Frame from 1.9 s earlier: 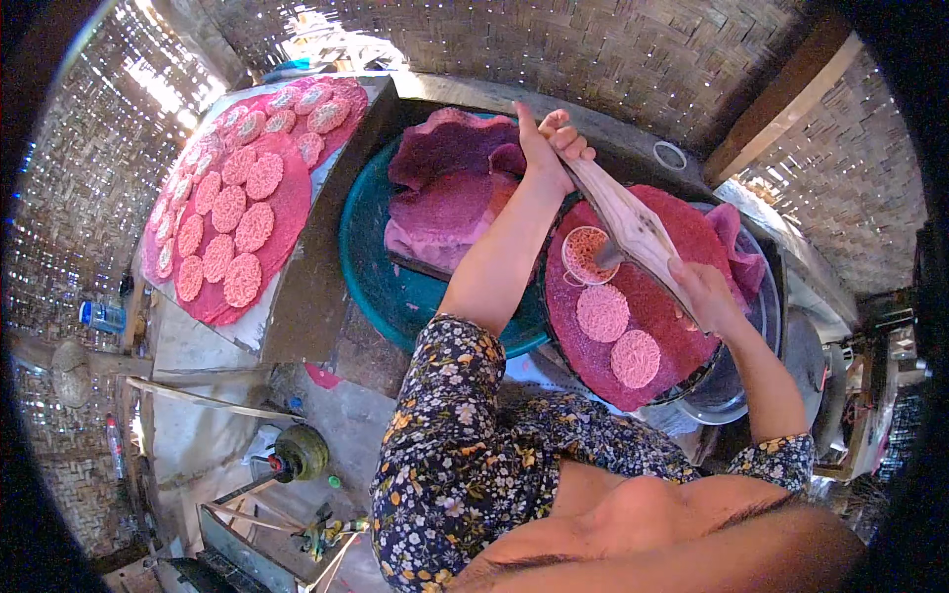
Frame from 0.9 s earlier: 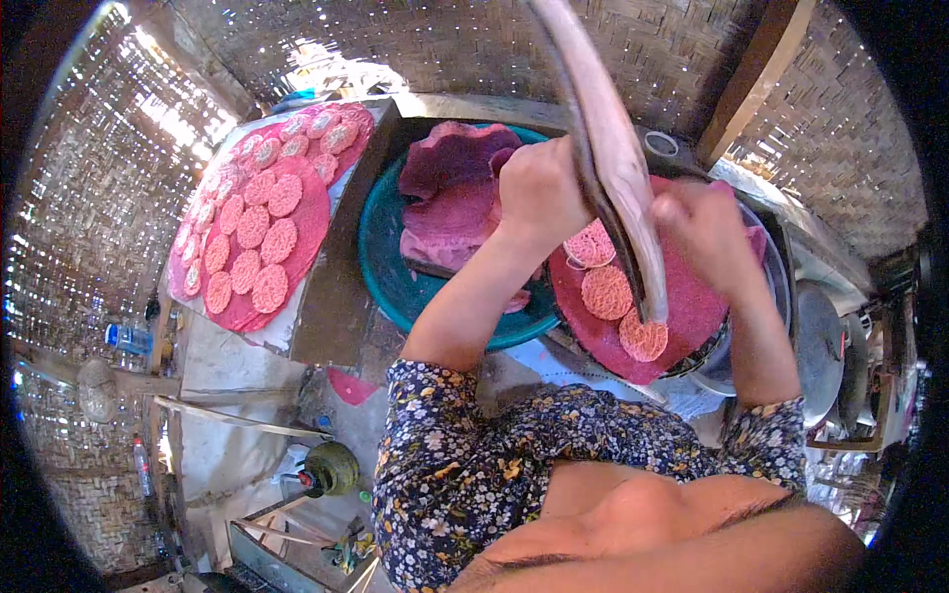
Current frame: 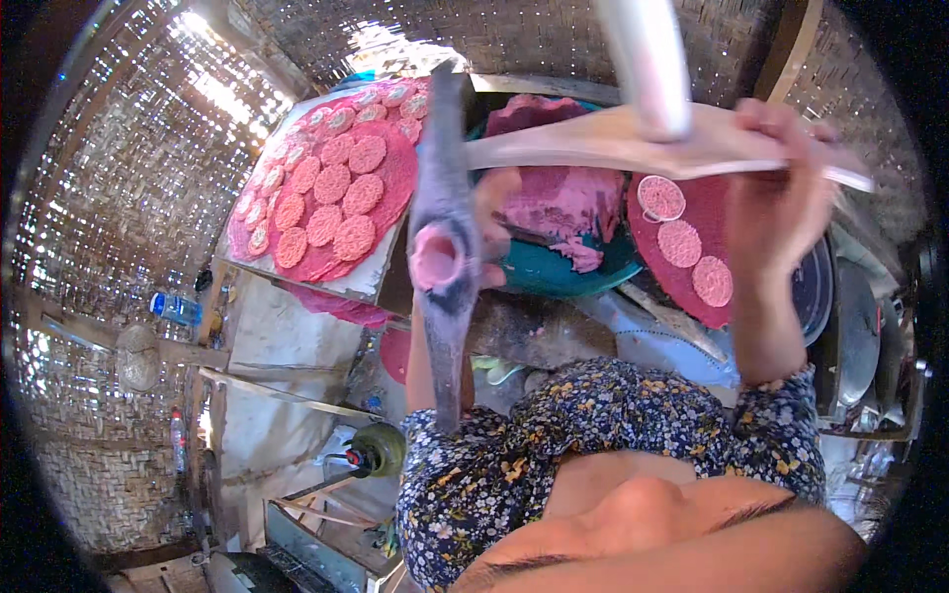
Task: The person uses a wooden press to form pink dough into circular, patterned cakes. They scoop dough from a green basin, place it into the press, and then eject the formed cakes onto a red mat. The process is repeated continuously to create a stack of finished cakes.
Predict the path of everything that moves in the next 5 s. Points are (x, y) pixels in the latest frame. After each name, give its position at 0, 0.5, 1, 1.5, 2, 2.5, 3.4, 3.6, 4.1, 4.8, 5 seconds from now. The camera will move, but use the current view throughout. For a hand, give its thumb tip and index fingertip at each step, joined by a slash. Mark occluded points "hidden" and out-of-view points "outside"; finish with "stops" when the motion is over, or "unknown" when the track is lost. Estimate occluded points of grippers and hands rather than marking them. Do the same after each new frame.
dark wooden press handle with metal barrel: (440, 256) (285, 383) (268, 382) (262, 357) (259, 387) (260, 384) (539, 237) (501, 221) (544, 216) (467, 196) (513, 207)
light wooden plunger with white piston: (664, 141) (388, 362) (368, 387) (360, 381) (366, 398) (366, 379) (574, 311) (540, 296) (523, 282) (522, 264) (543, 267)
flat wooden dough spatula: (515, 222) (515, 222) (561, 255) (599, 198) (637, 183) (651, 210) (830, 155) (795, 172) (736, 66) (644, 86) (651, 93)
left hand: (479, 261)/(478, 213) (301, 400)/(299, 377) (285, 413)/(281, 385) (277, 406)/(276, 376) (278, 427)/(275, 391) (312, 380)/(289, 354) (570, 225)/(551, 195) (511, 205)/(519, 200) (535, 201)/(523, 182) (505, 187)/(500, 162) (522, 204)/(512, 176)
right hand: (757, 132)/(767, 110) (552, 226)/(553, 232) (590, 235)/(595, 253) (659, 213)/(646, 198) (642, 214)/(645, 210) (645, 239)/(646, 220) (650, 220)/(639, 192) (681, 188)/(667, 158) (635, 171)/(622, 144) (647, 125)/(637, 87) (651, 128)/(650, 99)

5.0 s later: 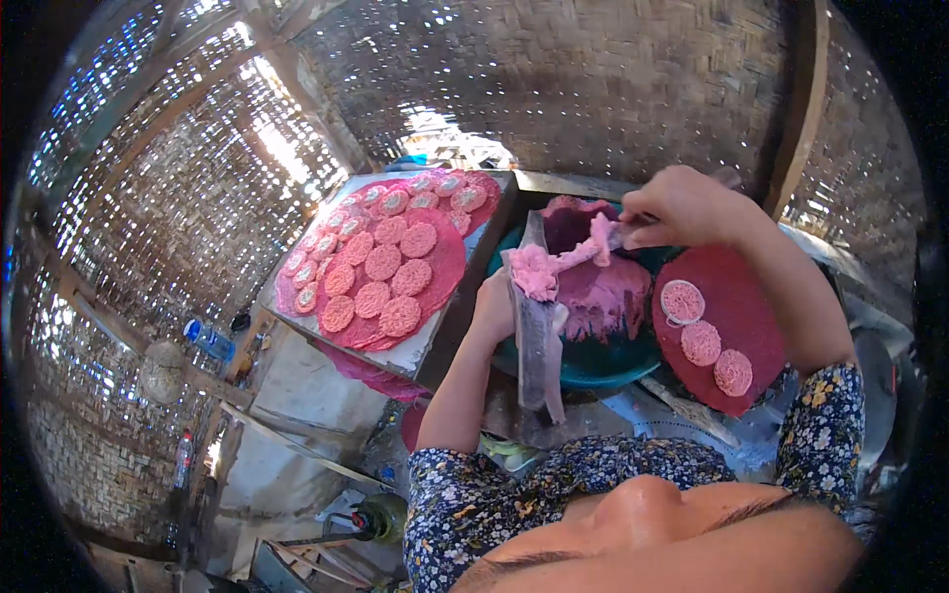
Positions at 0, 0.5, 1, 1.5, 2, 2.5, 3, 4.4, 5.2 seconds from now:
dark wooden press handle with metal barrel: (532, 301) (533, 313) (539, 279) (533, 278) (525, 275) (422, 293) (482, 322) (667, 327) (721, 300)
light wooden plunger with white piston: (553, 348) (553, 359) (574, 330) (570, 327) (557, 330) (500, 348) (630, 336) (725, 321) (769, 252)
flat wooden dough spatula: (629, 231) (628, 234) (563, 239) (594, 246) (601, 259) (620, 334) (537, 319) stops
left hand: (540, 298)/(532, 276) (545, 295)/(548, 288) (541, 265)/(540, 250) (546, 275)/(542, 260) (534, 265)/(531, 257) (461, 300)/(453, 278) (531, 327)/(525, 266) (687, 354)/(680, 302) (678, 149)/(709, 118)
right hand: (632, 247)/(634, 224) (589, 290)/(578, 277) (577, 255)/(581, 250) (601, 261)/(610, 242) (598, 272)/(608, 251) (607, 318)/(603, 318) (707, 327)/(623, 350) (728, 389)/(727, 304) (791, 341)/(732, 343)

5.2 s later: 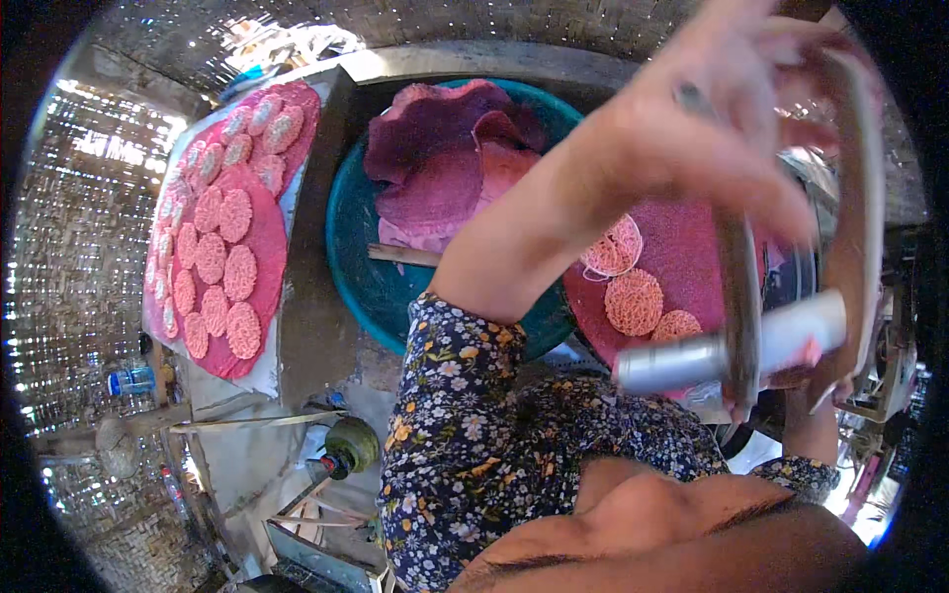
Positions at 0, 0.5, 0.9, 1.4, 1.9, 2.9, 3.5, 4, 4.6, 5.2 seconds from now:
dark wooden press handle with metal barrel: (734, 334) (641, 221) (650, 239) (672, 251) (553, 299) (330, 378) (322, 382) (327, 375) (325, 375) (305, 372)
light wooden plunger with white piston: (848, 282) (702, 190) (708, 211) (734, 225) (545, 213) (299, 425) (286, 427) (289, 422) (284, 415) (254, 414)
white ring mold: (611, 245) (611, 245) (611, 245) (611, 245) (611, 245) (611, 245) (611, 245) (605, 233) (612, 229) (722, 290)
right hand: (812, 380)/(722, 325) (763, 279)/(705, 253) (761, 305)/(722, 279) (784, 316)/(741, 269) (647, 346)/(606, 263) (626, 271)/(620, 258) (604, 218)/(594, 195) (636, 218)/(644, 218) (640, 208)/(642, 209) (723, 266)/(725, 265)

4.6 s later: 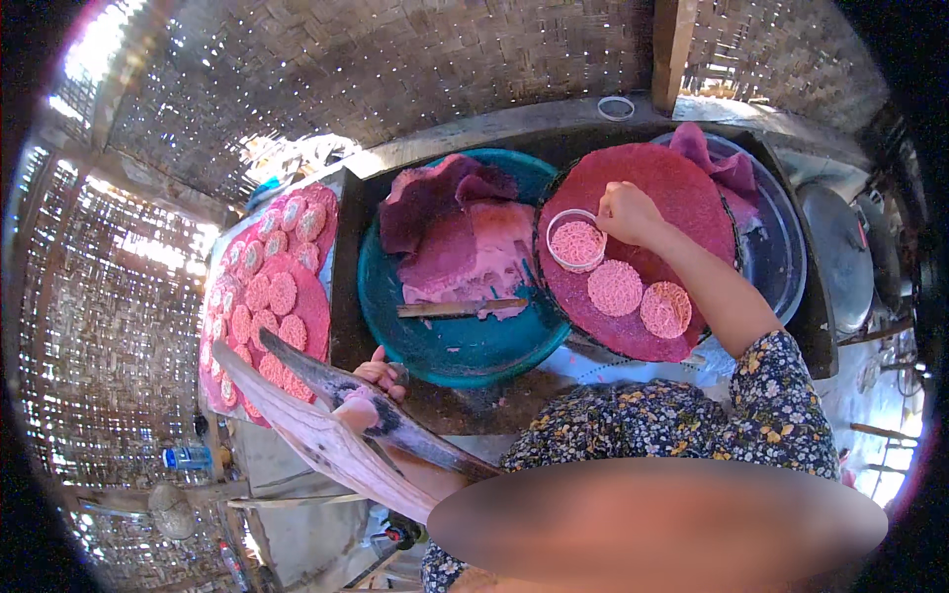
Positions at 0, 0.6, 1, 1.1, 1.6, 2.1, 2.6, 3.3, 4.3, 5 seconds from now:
dark wooden press handle with metal barrel: (368, 406) (350, 402) (335, 401) (337, 406) (349, 398) (461, 373) (631, 321) (632, 276) (634, 275) (640, 279)
light wooden plunger with white piston: (334, 442) (307, 438) (291, 439) (293, 445) (310, 437) (400, 351) (698, 281) (668, 230) (665, 253) (667, 254)
white ring mold: (577, 237) (690, 253) (684, 259) (605, 302) stops
round red mat on wire tray: (636, 249) (636, 249) (636, 249) (630, 240) (614, 245) (616, 254) stops
left hand: (399, 381)/(372, 373) (372, 376)/(354, 360) (368, 371)/(347, 352) (369, 371)/(348, 350) (376, 379)/(352, 353) (444, 338)/(411, 305) (573, 222)/(592, 112) (497, 169)/(540, 135) (504, 186)/(542, 177) (500, 184)/(554, 158)
right hand: (605, 217)/(609, 217) (702, 241)/(705, 240) (686, 244)/(692, 244) (689, 261)/(694, 255) (649, 324)/(657, 312) (602, 381)/(579, 337) (750, 355)/(664, 324) (728, 264)/(681, 281) (714, 298)/(676, 269) (727, 304)/(689, 275)

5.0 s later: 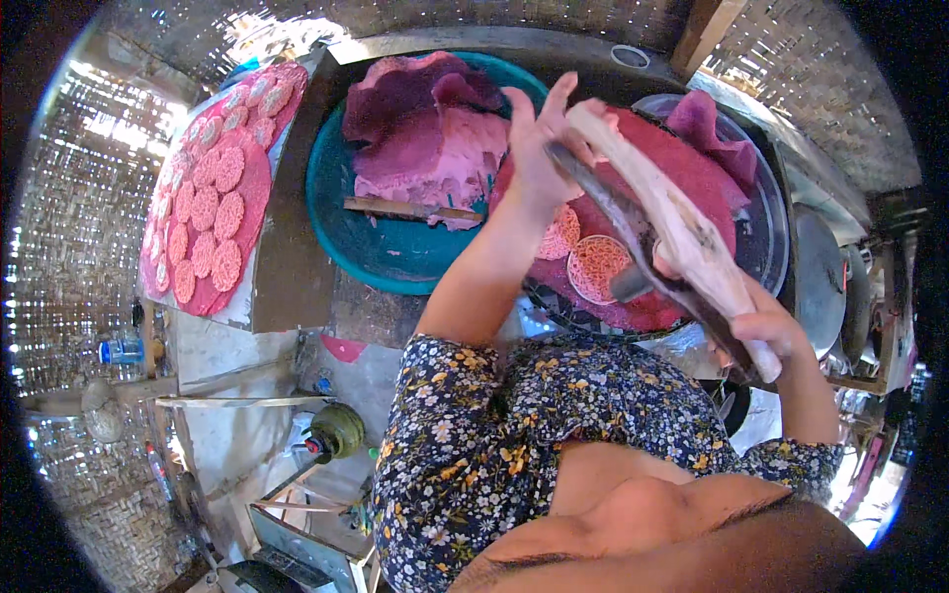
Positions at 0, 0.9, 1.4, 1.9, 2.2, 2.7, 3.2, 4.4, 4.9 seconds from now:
dark wooden press handle with metal barrel: (642, 255) (344, 300) (348, 305) (365, 284) (370, 279) (378, 277) (551, 166) (607, 165) (615, 190)
light wooden plunger with white piston: (685, 237) (302, 324) (311, 330) (320, 309) (325, 306) (337, 307) (601, 148) (641, 149) (642, 175)
white ring mold: (601, 270) (591, 274) (584, 274) (606, 232) (612, 208) (604, 211) hidden (612, 209) (612, 209)
left hand: (496, 90)/(574, 79) (360, 268)/(354, 262) (386, 270)/(365, 263) (404, 270)/(370, 251) (403, 269)/(376, 251) (415, 285)/(397, 250) (570, 182)/(549, 155) (477, 49)/(530, 34) (485, 63)/(541, 61)
right hand: (742, 329)/(697, 270) (619, 251)/(627, 252) (619, 255)/(625, 255) (642, 222)/(647, 224) (646, 202)/(651, 203) (637, 207)/(644, 210) (656, 220)/(616, 251) (692, 185)/(686, 216) (691, 218)/(688, 246)

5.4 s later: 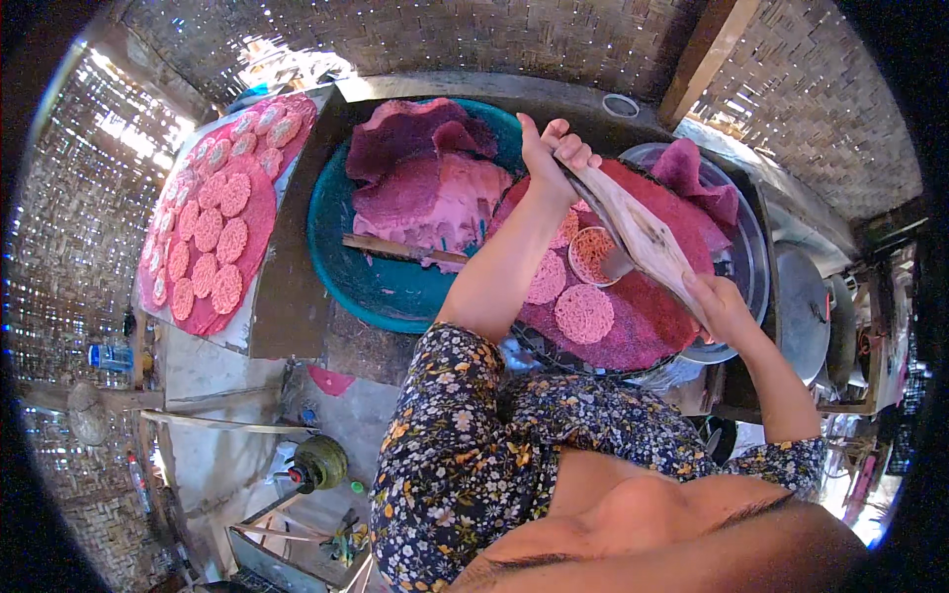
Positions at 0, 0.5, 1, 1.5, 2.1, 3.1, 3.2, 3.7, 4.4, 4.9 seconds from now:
dark wooden press handle with metal barrel: (618, 248) (689, 183) (706, 223) (346, 259) (172, 404) (195, 381) (194, 384) (191, 383) (211, 317) (336, 307)
light wooden plunger with white piston: (647, 237) (716, 180) (829, 163) (797, 339) (255, 367) (285, 393) (286, 395) (286, 399) (266, 346) (318, 360)
flat wooden dough spatula: (403, 249) (403, 249) (403, 249) (400, 250) (397, 252) (529, 276) (530, 212) (562, 195) (549, 214) (481, 162)
left hand: (511, 116)/(563, 122) (670, 194)/(673, 159) (696, 199)/(694, 178) (380, 259)/(385, 230) (188, 410)/(186, 384) (216, 407)/(216, 388) (216, 412)/(216, 389) (210, 409)/(212, 390) (226, 312)/(233, 302) (341, 300)/(339, 248)
right hand: (688, 276)/(688, 306) (746, 252)/(717, 276) (809, 192)/(865, 153) unknown

